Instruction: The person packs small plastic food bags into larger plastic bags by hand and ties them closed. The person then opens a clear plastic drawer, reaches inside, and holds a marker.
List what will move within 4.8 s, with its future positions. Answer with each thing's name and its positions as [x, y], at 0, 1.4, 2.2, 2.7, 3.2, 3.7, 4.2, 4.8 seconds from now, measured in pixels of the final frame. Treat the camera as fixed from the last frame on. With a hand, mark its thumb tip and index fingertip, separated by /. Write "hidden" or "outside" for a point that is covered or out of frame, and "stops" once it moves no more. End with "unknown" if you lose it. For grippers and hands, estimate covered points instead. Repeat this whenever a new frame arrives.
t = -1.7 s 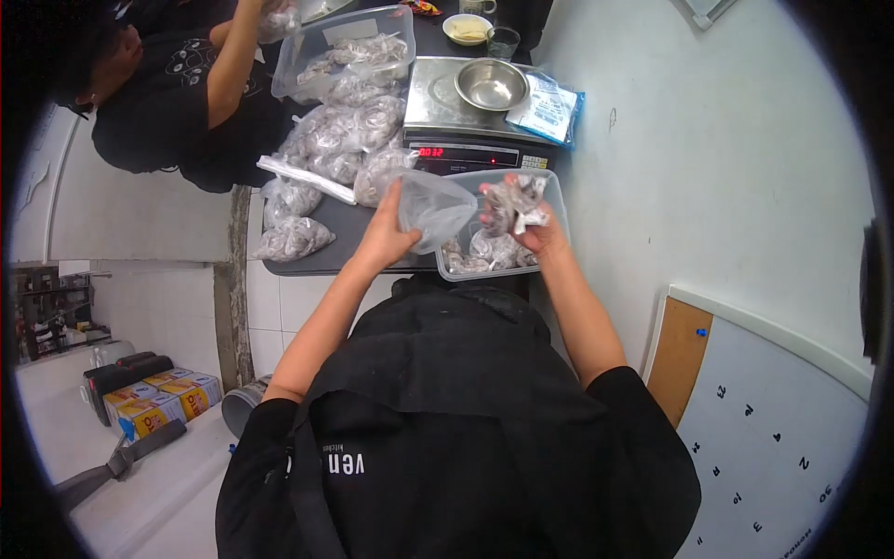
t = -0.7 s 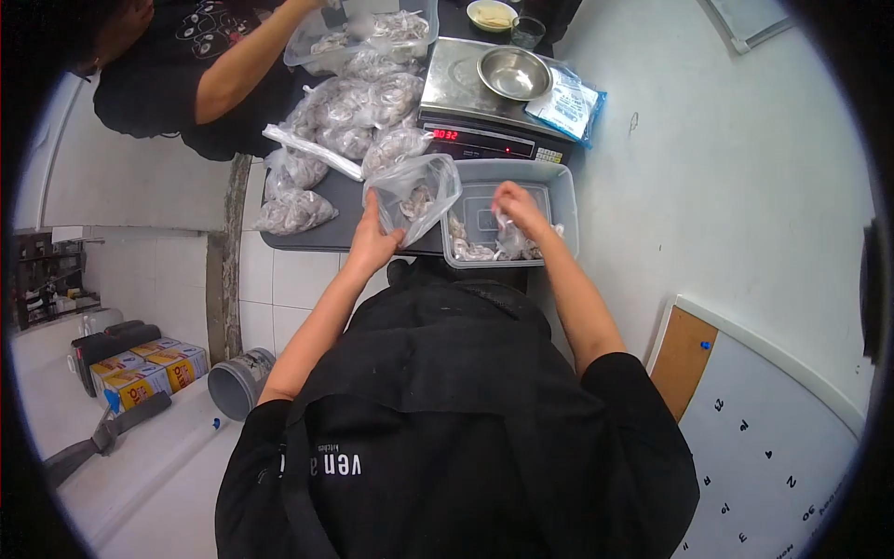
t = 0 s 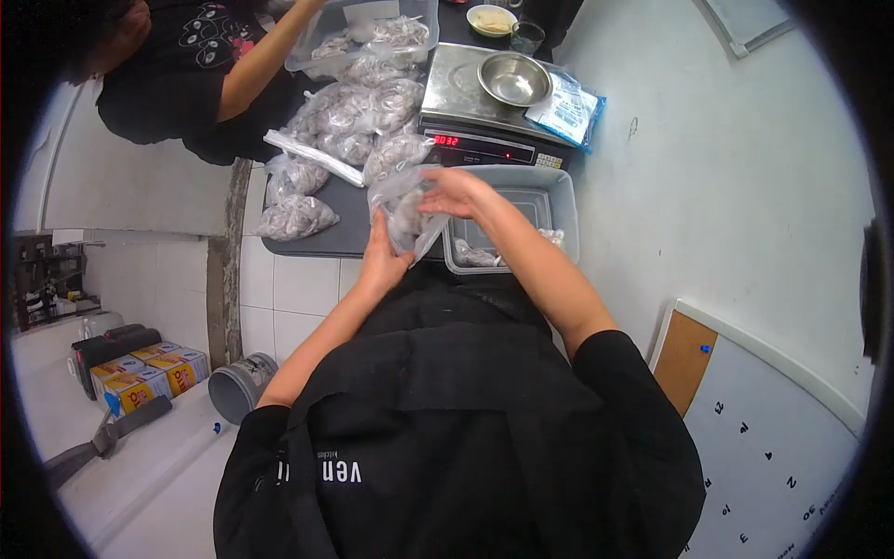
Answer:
small food packet: [476, 256] [500, 203] [391, 219] hidden hidden hidden hidden hidden
bunch of small food packets: hidden [530, 240] [530, 240] [518, 200] [538, 235] [508, 194] [390, 220] hidden
small food packet: hidden [542, 251] [542, 251] [542, 251] [542, 251] [542, 251] [542, 251] [449, 155]
left hand: [411, 251]/[375, 206] [409, 252]/[369, 211] [396, 249]/[355, 209] [403, 247]/[366, 204] [399, 247]/[361, 205] [399, 248]/[361, 207] [394, 250]/[351, 211] [395, 253]/[355, 214]
right hand: [421, 178]/[418, 183] [503, 214]/[503, 200] [423, 180]/[423, 185] [532, 197]/[534, 196] [546, 229]/[548, 224] [502, 175]/[500, 169] [465, 199]/[464, 200] [469, 145]/[470, 148]

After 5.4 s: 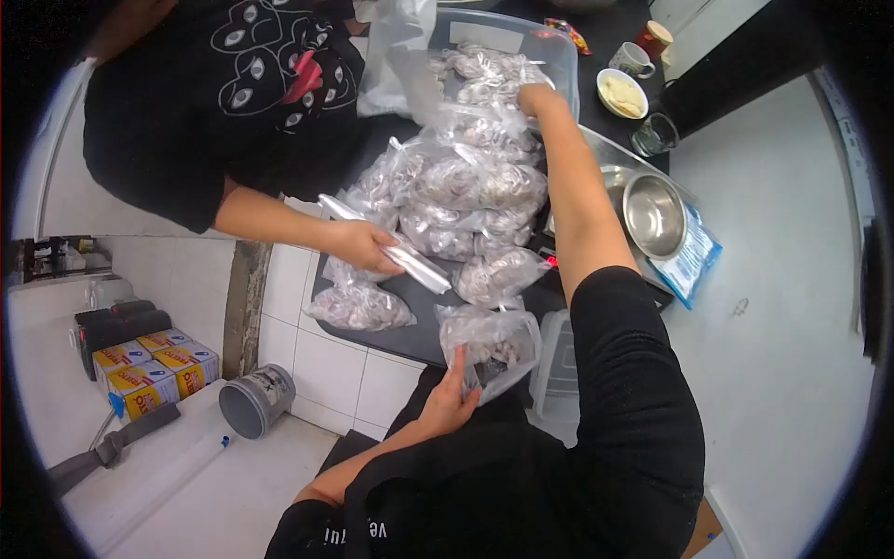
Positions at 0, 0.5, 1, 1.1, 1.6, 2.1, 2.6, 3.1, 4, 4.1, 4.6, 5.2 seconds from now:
large clear plastic bag: [489, 349] [485, 352] [497, 392] [491, 399] [529, 448] [501, 466] [469, 553] outside outside outside [526, 558] [551, 512]
small food packet: hidden [569, 120] [516, 372] [481, 381] hidden hidden hidden hidden hidden hidden hidden hidden
left hand: [478, 393]/[455, 345] [470, 380]/[440, 332] [479, 404]/[439, 362] [475, 406]/[438, 369] [506, 444]/[487, 424] [461, 421]/[465, 408] [468, 490]/[462, 423] [558, 515]/[573, 495] [523, 502]/[515, 485] [499, 503]/[489, 490] [482, 465]/[483, 449] [512, 471]/[518, 464]
right hand: [527, 100]/[525, 95] [551, 81]/[555, 87] [509, 333]/[500, 333] [489, 356]/[488, 348] [570, 331]/[564, 320] [502, 411]/[528, 367] outside/[460, 548] outside [516, 518]/[517, 489] [523, 506]/[531, 485] [545, 529]/[552, 516] [564, 435]/[562, 422]

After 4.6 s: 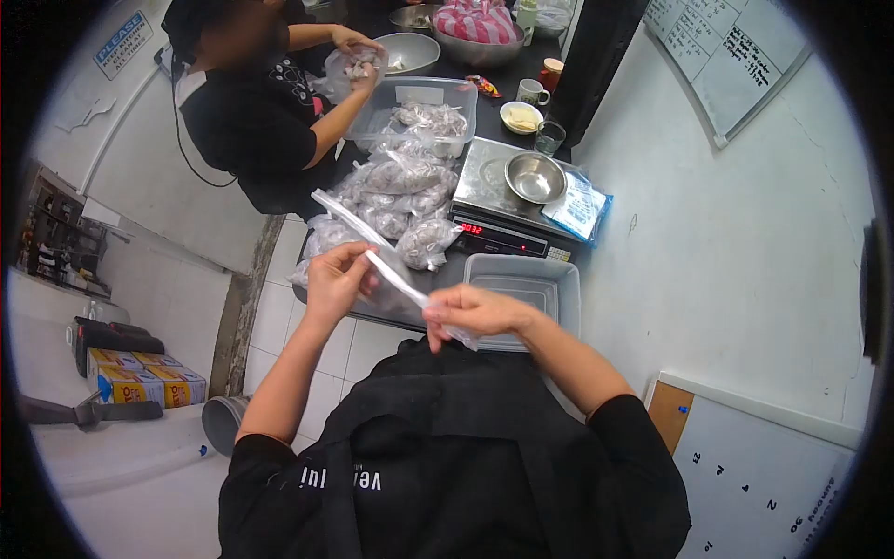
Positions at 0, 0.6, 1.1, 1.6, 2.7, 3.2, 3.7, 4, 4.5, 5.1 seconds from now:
large clear plastic bag: [391, 289] [434, 311] [411, 319] [422, 312] [413, 326] [373, 320] [333, 314] [391, 291] [396, 285] [396, 285]
left hand: [374, 259]/[377, 257] [408, 300]/[415, 299] [406, 298]/[408, 289] [424, 288]/[419, 265] [390, 301]/[380, 292] [364, 309]/[361, 298] [260, 327]/[263, 308] [239, 313]/[240, 298] [200, 259]/[202, 246] [166, 208]/[170, 203]
right hand: [425, 315]/[442, 329] [450, 280]/[454, 283] [422, 279]/[424, 291] [430, 285]/[422, 276] [398, 308]/[395, 299] [375, 319]/[370, 306] [319, 317]/[322, 312] [370, 275]/[375, 265] [192, 250]/[201, 249] [164, 182]/[171, 183]

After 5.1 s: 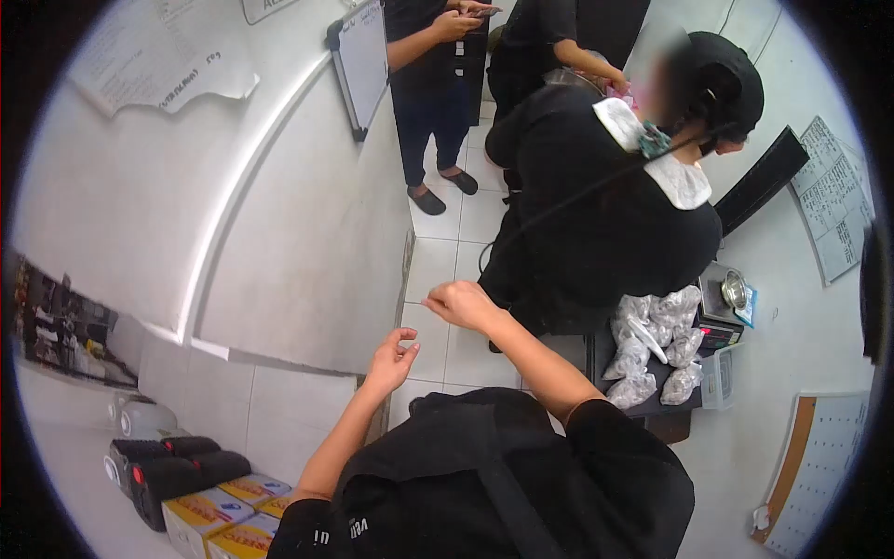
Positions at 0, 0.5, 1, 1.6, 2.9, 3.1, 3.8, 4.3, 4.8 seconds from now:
left hand: [417, 348]/[412, 335] [418, 220]/[410, 211] [459, 137]/[459, 118] [497, 111]/[491, 101] [511, 76]/[508, 71] [516, 75]/[514, 71] [526, 56]/[523, 51] [531, 28]/[529, 23] outside
right hand: [427, 306]/[438, 308] [428, 295]/[431, 297] [486, 255]/[480, 268] [504, 246]/[503, 260] [504, 195]/[497, 206] [525, 155]/[517, 169] [528, 113]/[531, 127] [533, 101]/[534, 112] [522, 69]/[521, 79]

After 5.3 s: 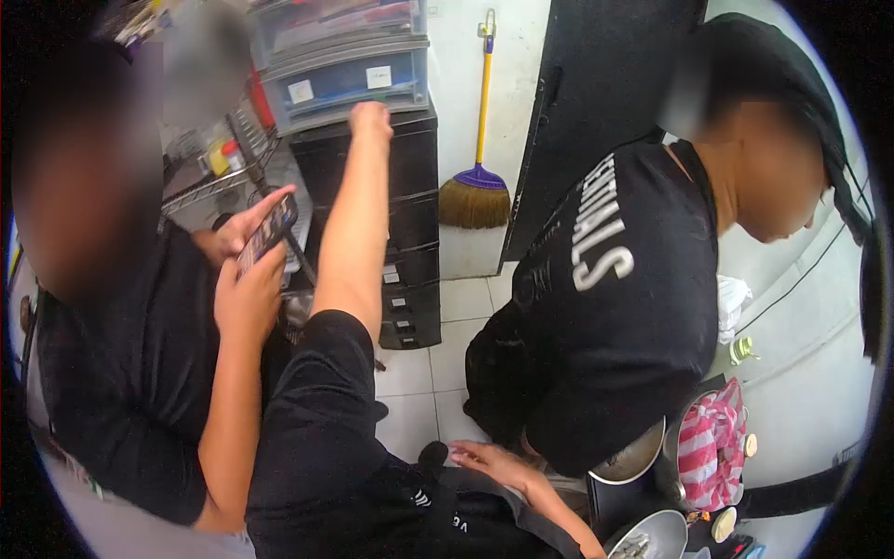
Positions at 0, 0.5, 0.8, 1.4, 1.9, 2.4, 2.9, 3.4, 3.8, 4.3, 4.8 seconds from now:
clear plastic drawer: [346, 87] [347, 91] [336, 101] [338, 113] stops
left hand: [379, 101]/[373, 99] [360, 95]/[356, 95] [351, 107]/[351, 106] [388, 39]/[382, 51] [404, 94]/[394, 93] [388, 101]/[397, 97] [393, 100]/[416, 100] [382, 106]/[402, 110] [381, 113]/[392, 114] [392, 79]/[397, 71] [381, 67]/[389, 58]
right hand: [457, 458]/[451, 446] [460, 435]/[455, 431] [465, 440]/[461, 436] [457, 428]/[453, 425] [453, 408]/[451, 403] [447, 393]/[445, 392] [446, 384]/[444, 382] [443, 381]/[443, 378] [440, 376]/[441, 374] [434, 377]/[436, 376] [430, 387]/[431, 386]

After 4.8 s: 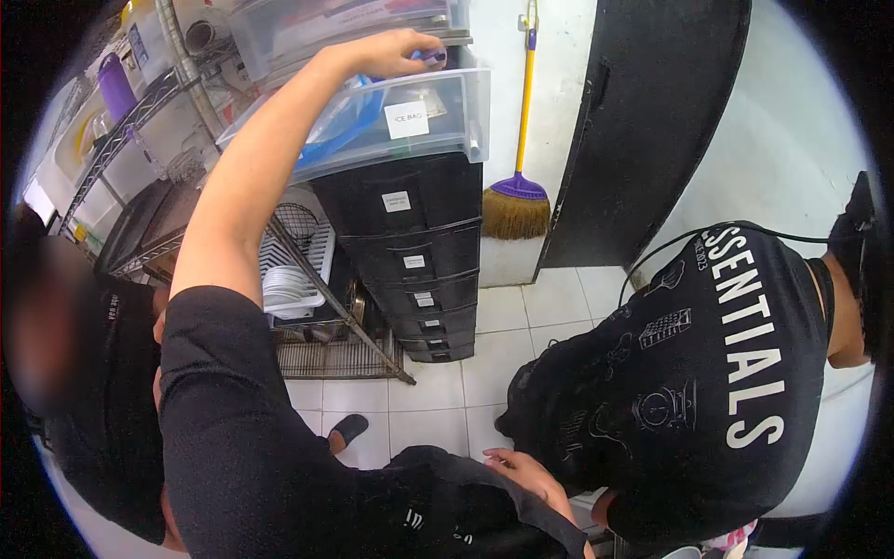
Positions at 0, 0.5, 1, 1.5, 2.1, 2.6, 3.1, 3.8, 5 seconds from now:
clear plastic drawer: [363, 129] [363, 129] [363, 129] [363, 129] [363, 129] [363, 129] [363, 129] [363, 129] [368, 106]
white marker with black cap: hidden hidden hidden hidden [546, 425] [538, 405] [531, 402] [551, 425] [564, 466]
left hand: [427, 69]/[436, 57] [433, 77]/[426, 71] [440, 76]/[431, 86] [443, 61]/[430, 53] [511, 469]/[525, 416] [374, 54]/[363, 76] [355, 141]/[356, 129] [359, 143]/[375, 119] [413, 165]/[408, 147]
right hand: [489, 463]/[488, 455] [486, 460]/[484, 450] [484, 445]/[483, 433] [487, 446]/[486, 434] [515, 439]/[577, 376] [529, 420]/[523, 409] [524, 416]/[519, 411] [547, 439]/[539, 433] [560, 481]/[554, 478]

